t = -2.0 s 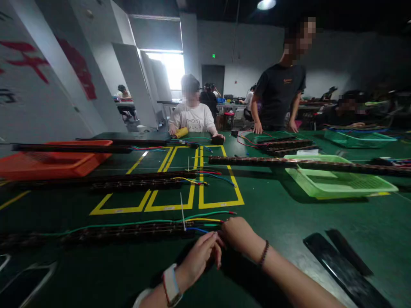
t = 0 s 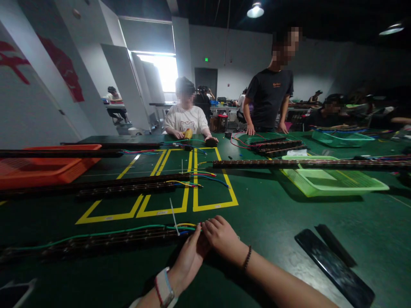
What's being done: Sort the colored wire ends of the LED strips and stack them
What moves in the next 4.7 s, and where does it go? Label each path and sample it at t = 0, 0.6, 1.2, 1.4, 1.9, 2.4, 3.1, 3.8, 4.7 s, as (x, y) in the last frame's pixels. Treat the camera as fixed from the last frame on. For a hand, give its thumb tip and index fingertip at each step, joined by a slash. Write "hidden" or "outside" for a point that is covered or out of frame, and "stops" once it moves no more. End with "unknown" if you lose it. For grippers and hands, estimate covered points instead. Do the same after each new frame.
left hand: (204, 228)/(206, 228) (204, 229)/(204, 224) (205, 230)/(210, 221) (205, 230)/(209, 220) (206, 230)/(209, 227) (204, 229)/(206, 229) (205, 229)/(206, 230) unknown
right hand: (205, 234)/(200, 227) (202, 246)/(195, 231) (216, 241)/(218, 232) (216, 238)/(215, 225) (219, 236)/(215, 234) (219, 216)/(217, 218) (216, 241)/(218, 238) (217, 228)/(216, 227) (216, 237)/(215, 237)

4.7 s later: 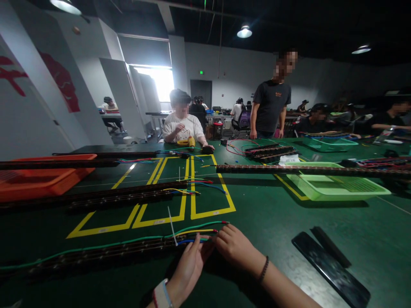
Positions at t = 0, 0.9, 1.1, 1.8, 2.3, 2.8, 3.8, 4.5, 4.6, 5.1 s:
left hand: (205, 233)/(207, 237) (200, 235)/(205, 245) (200, 233)/(207, 239) (216, 247)/(220, 262) (208, 235)/(220, 252) (203, 232)/(213, 235) (201, 237)/(203, 235) (203, 233)/(207, 234) (202, 232)/(207, 232) (204, 235)/(205, 236)
right hand: (215, 244)/(214, 244) (214, 254)/(211, 242) (216, 249)/(207, 245) (208, 244)/(205, 228) (206, 240)/(205, 235) (204, 238)/(205, 238) (205, 246)/(202, 237) (211, 241)/(210, 239) (213, 232)/(213, 232) (212, 225)/(212, 226)

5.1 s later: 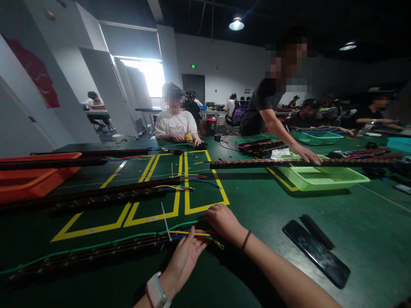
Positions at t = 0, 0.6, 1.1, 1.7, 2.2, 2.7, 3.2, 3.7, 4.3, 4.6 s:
long black LED strip with colored wire ends: (302, 163) (302, 163) (302, 163) (281, 159) (283, 158) (291, 156) (278, 157) (271, 152) (181, 189) (150, 192)
left hand: (198, 230)/(199, 230) (197, 229)/(200, 226) (195, 228)/(199, 233) (196, 229)/(200, 232) (205, 235)/(212, 244) (230, 188)/(230, 167) (226, 180)/(226, 173) (212, 178)/(213, 170) (50, 211)/(48, 202) (1, 224)/outside
right hand: (206, 219)/(207, 221) (205, 237)/(203, 235) (205, 221)/(206, 222) (248, 170)/(241, 159) (250, 166)/(243, 162) (268, 170)/(263, 155) (300, 165)/(288, 154) (297, 157)/(290, 151) (196, 192)/(188, 185) (156, 190)/(151, 187)

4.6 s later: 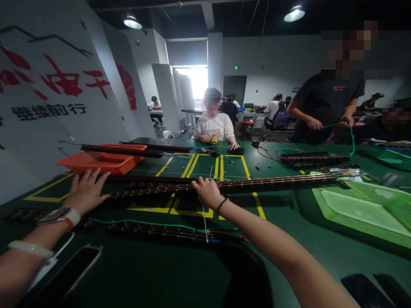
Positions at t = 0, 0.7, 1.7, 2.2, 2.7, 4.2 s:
long black LED strip with colored wire ends: (193, 188) (157, 197) (141, 200) (163, 200) stops
left hand: (109, 190)/(107, 173) (139, 202)/(134, 188) (191, 279)/(200, 258) (263, 293)/(262, 303) (242, 243)/(254, 268) (232, 233)/(236, 234)
right hand: (199, 189)/(195, 185) (153, 199)/(161, 189) (246, 199)/(246, 191) (237, 241)/(234, 227) (234, 243)/(233, 239) (235, 241)/(233, 239)

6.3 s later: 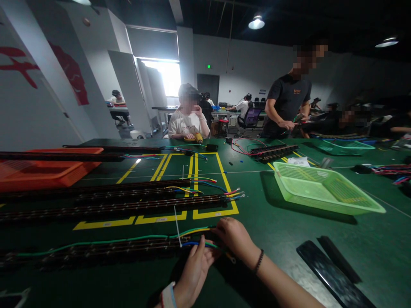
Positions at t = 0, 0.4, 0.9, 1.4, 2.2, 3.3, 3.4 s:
left hand: (207, 237)/(209, 242) (209, 238)/(210, 238) (209, 238)/(210, 237) (209, 237)/(212, 242) (207, 238)/(213, 243) (224, 249)/(227, 263) (224, 250)/(226, 261)
right hand: (215, 229)/(219, 232) (215, 233)/(220, 234) (220, 249)/(220, 246) (218, 232)/(221, 236) (220, 246)/(224, 248) (208, 240)/(208, 223) (208, 241)/(209, 227)

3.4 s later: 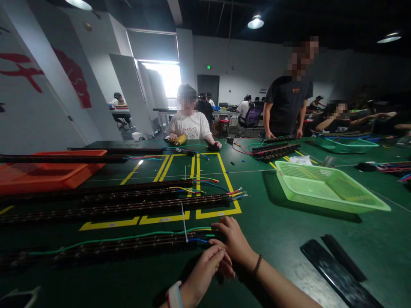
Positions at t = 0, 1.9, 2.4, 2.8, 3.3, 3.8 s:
black LED strip with long green wire: (83, 250) (89, 227) (93, 222) (86, 224) (92, 220) (91, 220)
black LED strip with red and blue wire ends: (103, 189) (103, 189) (103, 189) (100, 191) (99, 182) (82, 198)
left hand: (227, 248)/(230, 260) (82, 223)/(65, 227) (88, 220)/(65, 224) (86, 219)/(66, 219) (91, 214)/(69, 214) (59, 206)/(75, 203)
right hand: (211, 240)/(212, 226) (202, 211)/(204, 200) (205, 187)/(204, 181) (193, 183)/(197, 180) (188, 166)/(193, 163) (150, 193)/(170, 186)

